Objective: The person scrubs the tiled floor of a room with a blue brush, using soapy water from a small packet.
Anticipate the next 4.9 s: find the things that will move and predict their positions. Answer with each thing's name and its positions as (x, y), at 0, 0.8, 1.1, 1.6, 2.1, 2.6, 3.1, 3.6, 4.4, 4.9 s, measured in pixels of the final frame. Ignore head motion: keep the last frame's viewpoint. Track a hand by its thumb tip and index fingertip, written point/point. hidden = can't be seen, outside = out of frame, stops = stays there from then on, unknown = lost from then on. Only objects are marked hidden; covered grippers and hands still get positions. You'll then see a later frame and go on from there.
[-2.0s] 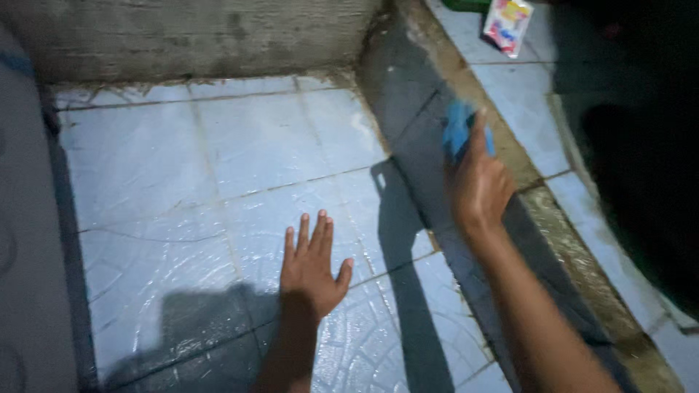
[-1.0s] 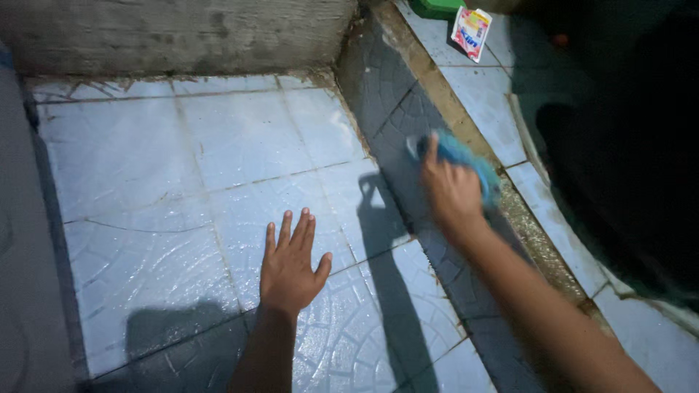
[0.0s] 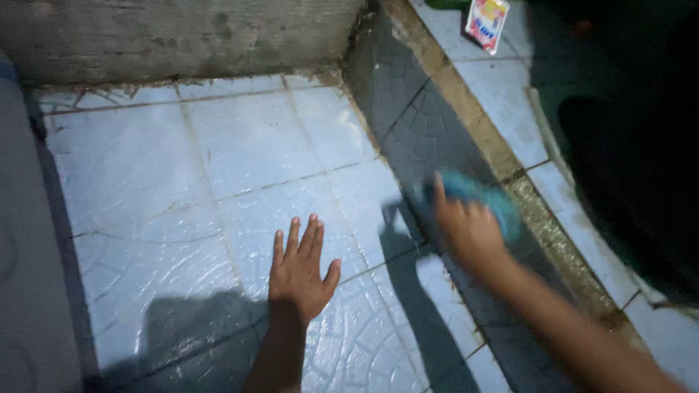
blue scrub brush: (472, 202) (466, 149) (443, 219) (444, 211) (444, 270) (417, 223) (382, 169) (382, 179) (255, 228) (329, 230)
left hand: (336, 261)/(316, 223) (331, 269)/(313, 232) (336, 276)/(318, 237) (335, 271)/(316, 234) (330, 270)/(313, 230) (331, 271)/(312, 232) (329, 273)/(310, 232) (327, 271)/(306, 229) (238, 238)/(212, 217) (196, 256)/(167, 239)
right hand: (449, 221)/(443, 181) (453, 164)/(454, 122) (421, 225)/(422, 186) (430, 215)/(428, 181) (434, 289)/(459, 249) (404, 242)/(428, 209) (369, 192)/(391, 153) (367, 202)/(391, 176) (247, 253)/(277, 213) (309, 260)/(335, 232)

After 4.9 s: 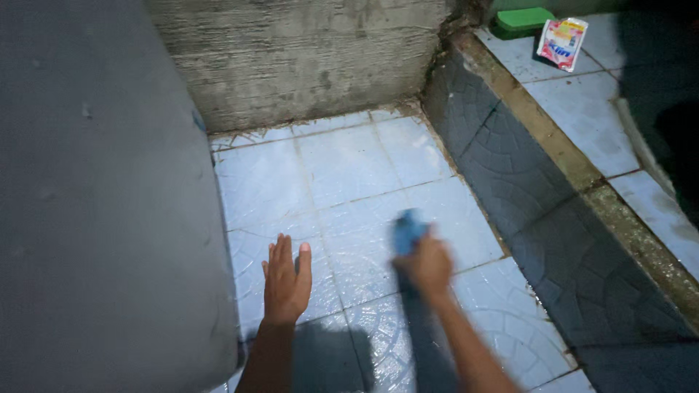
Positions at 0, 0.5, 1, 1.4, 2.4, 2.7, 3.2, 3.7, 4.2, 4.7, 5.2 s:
blue scrub brush: (411, 237) (493, 242) (337, 265) (393, 224) (382, 254) (430, 257) (501, 272) (354, 307) (314, 306) (488, 269) (459, 282)
left hand: (306, 250)/(286, 238) (302, 256)/(283, 243) (288, 257)/(267, 244) (277, 265)/(261, 247) (294, 269)/(271, 262) (300, 274)/(277, 267) (297, 291)/(276, 278) (299, 286)/(278, 275) (296, 279)/(270, 269) (290, 289)/(266, 280) (338, 292)/(309, 276)
right hand: (394, 262)/(417, 240) (460, 256)/(492, 245) (342, 286)/(352, 256) (377, 248)/(400, 224) (373, 275)/(385, 248) (413, 280)/(444, 262) (474, 285)/(504, 290) (359, 329)/(366, 303) (322, 323)/(330, 292) (464, 288)/(502, 278) (440, 307)/(469, 298)

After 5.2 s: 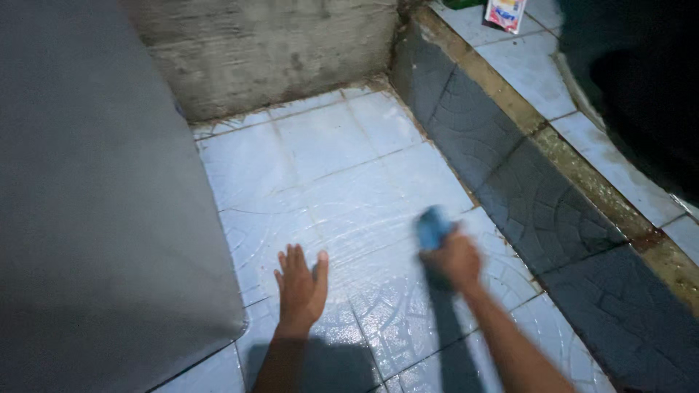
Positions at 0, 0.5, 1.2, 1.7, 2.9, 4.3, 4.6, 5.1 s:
blue scrub brush: (435, 234) (437, 215) (476, 189) (536, 238) (550, 188) (580, 254) (561, 204) (540, 167)
left hand: (324, 254)/(295, 245) (401, 265)/(388, 234) (415, 252)/(401, 223) (418, 270)/(403, 239) (421, 277)/(410, 245) stops
right hand: (420, 258)/(445, 247) (427, 230)/(457, 213) (467, 211)/(495, 180) (531, 251)/(520, 212) (545, 218)/(571, 168) (550, 272)/(534, 239) (531, 210)/(527, 182) (512, 171)/(506, 140)

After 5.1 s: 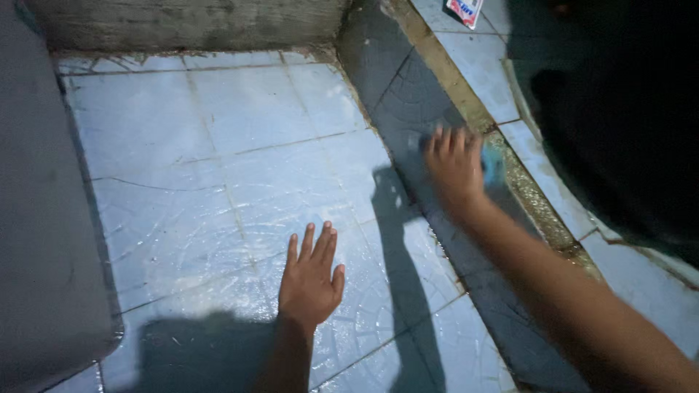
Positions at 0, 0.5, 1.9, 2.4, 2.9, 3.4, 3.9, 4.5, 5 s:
blue scrub brush: (467, 164) (441, 158) (401, 181) (432, 239) (453, 275) (405, 190) (413, 212) (368, 211) (382, 186)
left hand: (340, 265)/(332, 230) (341, 266)/(332, 231) (344, 264)/(336, 227) (345, 259)/(337, 222) (346, 258)/(339, 223) (344, 258)/(337, 225) (347, 258)/(337, 225) (287, 244)/(263, 221) (259, 283)/(225, 261)
right hand: (442, 164)/(441, 131) (412, 161)/(414, 138) (388, 192)/(414, 165) (421, 256)/(452, 225) (435, 283)/(468, 248) (390, 205)/(418, 178) (397, 228)/(431, 210) (354, 234)/(383, 206) (369, 207)/(393, 191)

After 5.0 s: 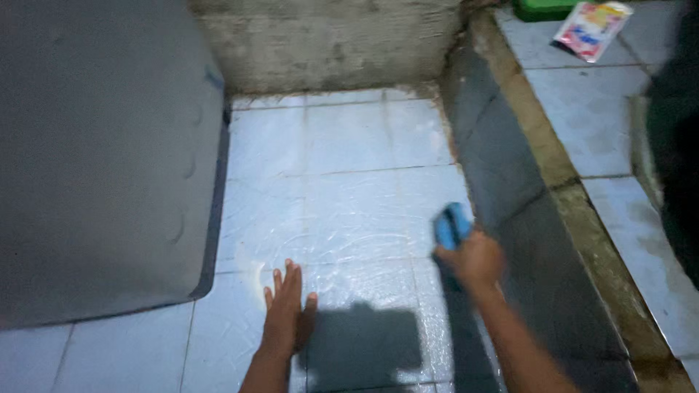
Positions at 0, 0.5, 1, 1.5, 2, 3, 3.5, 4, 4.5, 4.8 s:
blue scrub brush: (454, 231) (417, 288) (276, 277) (326, 222) (422, 155) (225, 123) (231, 178) (292, 288) (305, 278) (453, 289)
left hand: (313, 292)/(294, 265) (251, 332)/(234, 303) (246, 332)/(232, 292) (251, 307)/(223, 277) (261, 257)/(227, 230) (260, 220)/(215, 192) (251, 244)/(203, 220) (267, 342)/(219, 293) (256, 331)/(220, 285) (258, 332)/(222, 290)
right hand: (434, 250)/(466, 239) (392, 311)/(428, 304) (274, 301)/(295, 263) (315, 248)/(337, 230) (394, 165)/(424, 159) (225, 147)/(239, 114) (232, 200)/(249, 169) (293, 321)/(312, 281) (291, 310)/(320, 283) (420, 303)/(468, 300)

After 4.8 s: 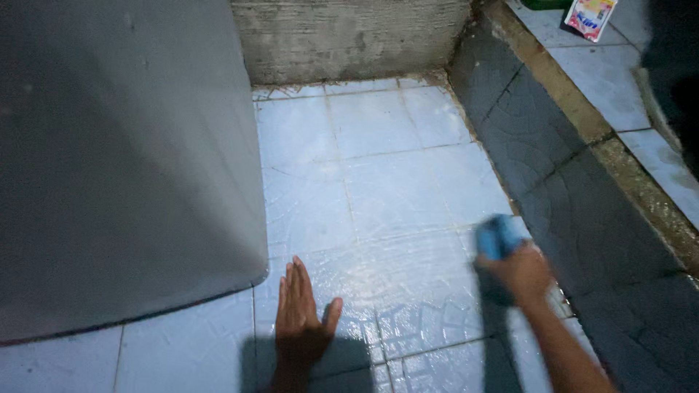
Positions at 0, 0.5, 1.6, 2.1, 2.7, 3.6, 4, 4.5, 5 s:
blue scrub brush: (499, 245) (347, 254) (496, 276) (531, 279) (376, 255) (147, 366) (120, 388) outside outside
left hand: (338, 298)/(296, 263) (320, 290)/(300, 263) (347, 300)/(320, 270) (343, 315)/(320, 280) (267, 350)/(227, 311) outside outside outside outside
right hand: (471, 261)/(513, 253) (341, 284)/(365, 256) (470, 294)/(518, 261) (498, 289)/(548, 261) (364, 283)/(389, 228) (159, 385)/(150, 331) outside/(121, 356) outside outside

